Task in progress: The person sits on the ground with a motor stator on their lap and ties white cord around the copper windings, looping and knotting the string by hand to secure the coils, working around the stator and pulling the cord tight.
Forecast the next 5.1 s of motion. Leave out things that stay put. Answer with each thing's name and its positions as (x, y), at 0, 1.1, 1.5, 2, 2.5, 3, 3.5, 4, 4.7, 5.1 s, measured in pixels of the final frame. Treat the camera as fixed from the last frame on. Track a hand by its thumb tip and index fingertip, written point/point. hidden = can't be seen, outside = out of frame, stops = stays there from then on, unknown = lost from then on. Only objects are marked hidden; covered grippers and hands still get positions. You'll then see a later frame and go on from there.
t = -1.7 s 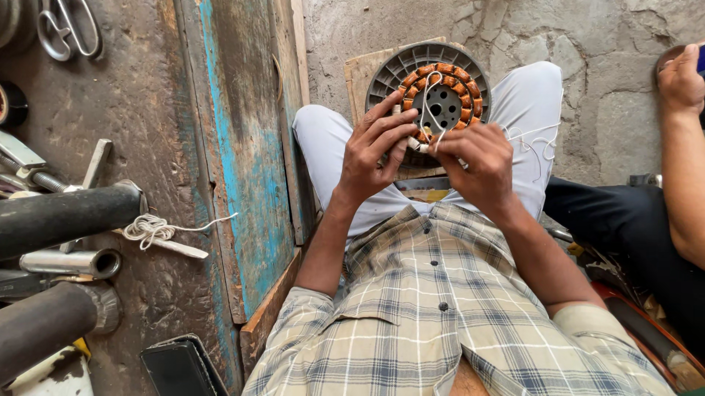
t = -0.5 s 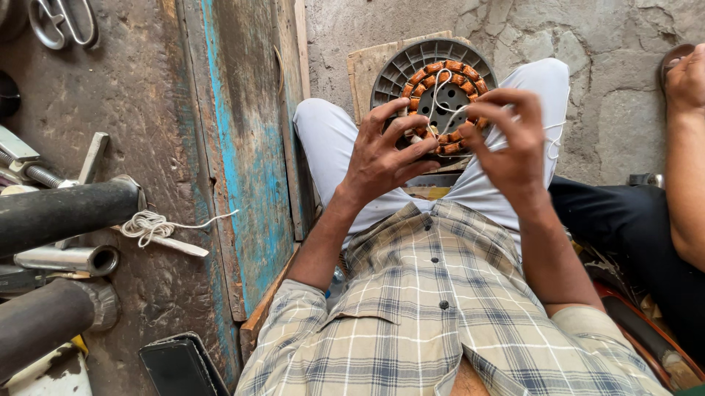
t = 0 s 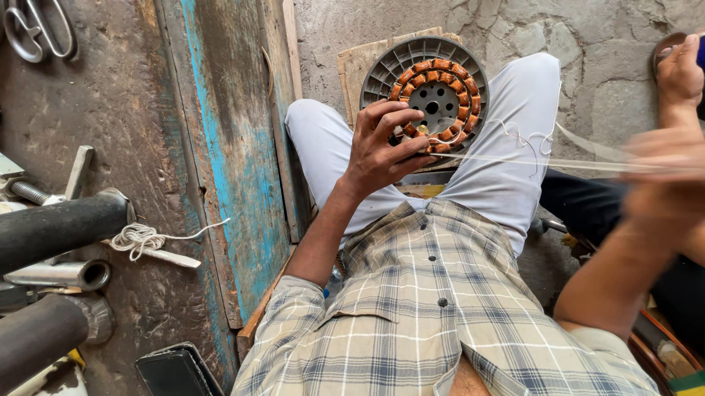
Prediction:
white cord: (540, 163) (425, 162) (405, 166) (498, 166) (498, 166) (498, 166) (438, 206) (422, 175) (428, 207) (437, 200)
left hand: (434, 161)/(428, 143) (433, 151)/(424, 140) (438, 147)/(428, 132) (458, 132)/(446, 124) (474, 128)/(462, 118) (471, 132)/(458, 122) (472, 134)/(457, 124) (445, 146)/(434, 138) (434, 155)/(430, 144) (432, 159)/(428, 148)
right hand: (590, 146)/(611, 126) (424, 200)/(418, 208) (372, 227)/(385, 200) (266, 383)/(198, 377) outside/(194, 389) (283, 288)/(258, 263) (445, 167)/(448, 181) (419, 190)/(413, 186) (421, 224)/(412, 214) (438, 207)/(421, 209)

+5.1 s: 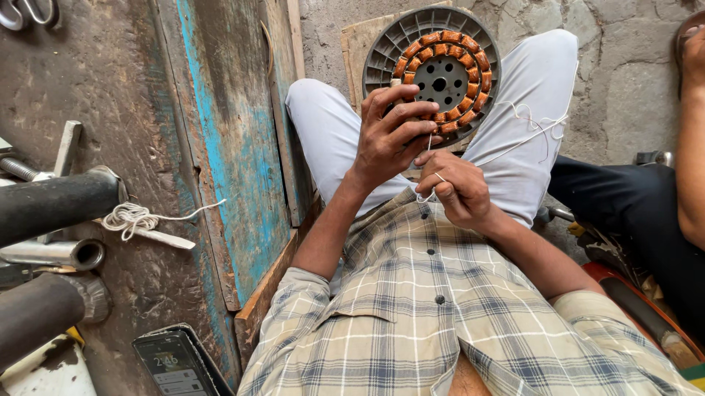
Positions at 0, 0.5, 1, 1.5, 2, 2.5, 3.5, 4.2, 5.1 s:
white cord: (438, 178) (437, 177) (441, 165) (434, 161) (430, 175) (490, 196) (441, 185) (440, 147) (454, 181)
left hand: (437, 140)/(433, 128) (433, 134)/(430, 126) (425, 133)/(424, 126) (436, 149)/(431, 129) (434, 142)/(432, 121) (436, 203)/(440, 198) (421, 218)/(429, 175) (382, 159)/(369, 133) (429, 191)/(435, 181)
right hand: (440, 187)/(424, 189) (439, 186)/(422, 190) (462, 171)/(435, 184) (455, 176)/(435, 195) (420, 212)/(426, 204) (567, 216)/(537, 215) (422, 205)/(429, 197) (464, 183)/(473, 177) (471, 180)/(481, 172)

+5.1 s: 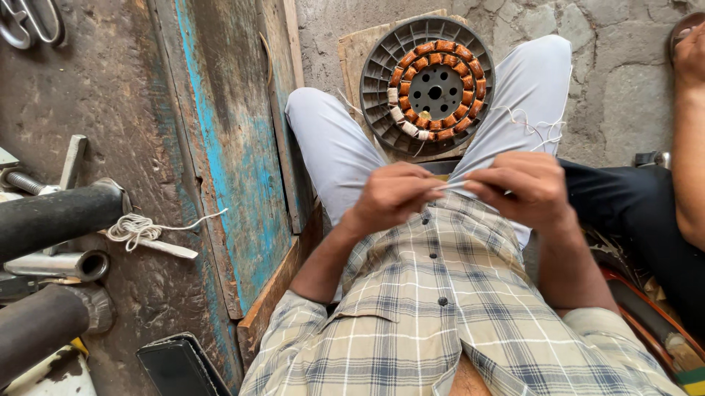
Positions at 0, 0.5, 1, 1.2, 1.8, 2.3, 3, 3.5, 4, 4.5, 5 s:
white cord: (452, 185) (439, 162) (389, 143) (418, 165) (415, 164) (406, 139) (411, 146) (395, 127) (398, 132) (335, 131) (333, 129)
left hand: (427, 196)/(433, 185) (422, 196)/(413, 151) (274, 129)/(267, 120) (408, 194)/(401, 154) (415, 189)/(401, 146) (339, 133)/(323, 116) (383, 163)/(372, 132) (296, 127)/(279, 116) (302, 123)/(307, 123) (421, 177)/(419, 165) (431, 181)/(428, 152)
right hand: (469, 184)/(479, 176) (452, 188)/(457, 178) (482, 160)/(489, 151) (451, 191)/(459, 181) (447, 184)/(453, 175) (462, 162)/(468, 155) (457, 164)/(464, 156) (477, 147)/(483, 139) (483, 147)/(488, 139) (449, 174)/(453, 162) (445, 174)/(448, 163)

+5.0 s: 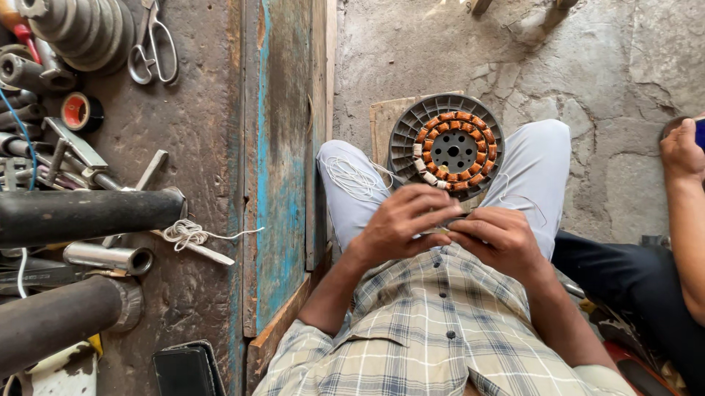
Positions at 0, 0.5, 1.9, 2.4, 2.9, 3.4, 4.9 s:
white cord: (358, 178) (413, 182) (360, 180) stops
left hand: (444, 236)/(442, 209) (357, 174)/(348, 162) (472, 273)/(467, 254) (449, 224)/(450, 210) (448, 217)/(446, 207) (438, 206)/(435, 195) (435, 201)/(427, 197)
right hand: (457, 231)/(460, 221) (495, 204)/(503, 199) (545, 179)/(534, 176) (466, 227)/(462, 215) (476, 212)/(481, 194) (465, 208)/(467, 199) (475, 178)/(482, 177)

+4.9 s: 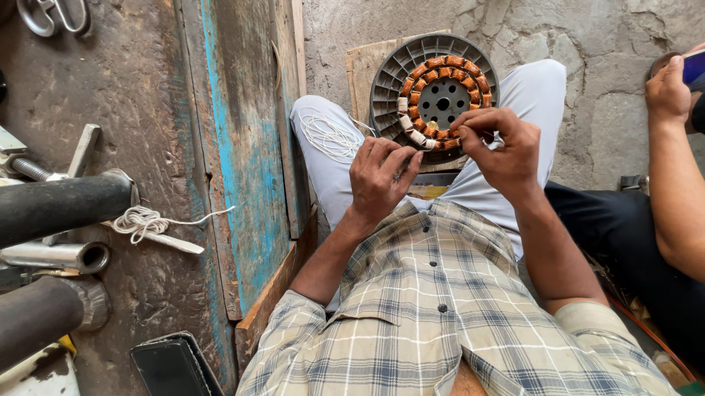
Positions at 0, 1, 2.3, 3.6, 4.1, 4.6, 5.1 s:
white cord: (334, 136) (413, 181) (405, 172) (482, 137) (502, 119) (499, 118) (448, 141)
left hand: (419, 155)/(411, 152) (429, 208)/(430, 188) (397, 233)/(415, 215) (406, 226)/(422, 212) (410, 216)/(427, 202) (404, 214)/(420, 199) (411, 220)/(427, 208)
right hand: (461, 127)/(469, 126) (401, 240)/(391, 231) (561, 136)/(544, 140) (602, 82)/(622, 70) (642, 63)/(662, 50) (660, 71)/(664, 75) (545, 135)/(547, 120)

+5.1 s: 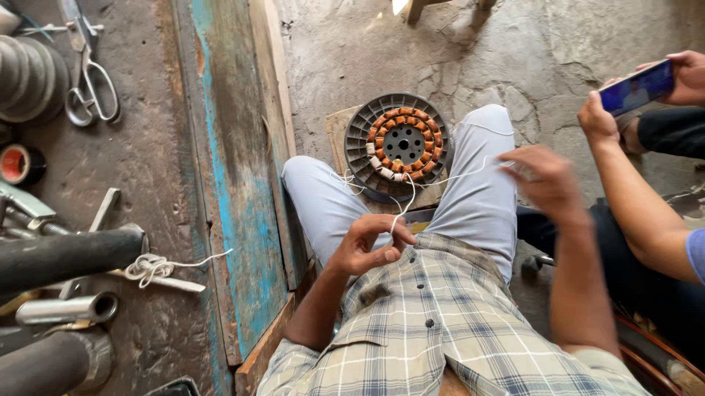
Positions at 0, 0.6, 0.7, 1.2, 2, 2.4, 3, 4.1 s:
white cord: (424, 185) (411, 191) (411, 193) (407, 196) (442, 181) (391, 200) (390, 202) (439, 187)
left hand: (399, 257)/(412, 245) (398, 252)/(411, 240) (400, 251)/(413, 239) (395, 253)/(407, 240) (376, 261)/(392, 246) (384, 260)/(398, 245) (380, 264)/(397, 248) (363, 266)/(387, 262)
right hand: (509, 171)/(508, 158) (591, 160)/(621, 133) (586, 161)/(620, 132) (468, 195)/(477, 162) (567, 176)/(559, 166) (449, 211)/(445, 179) (466, 201)/(468, 170) (584, 157)/(596, 150)

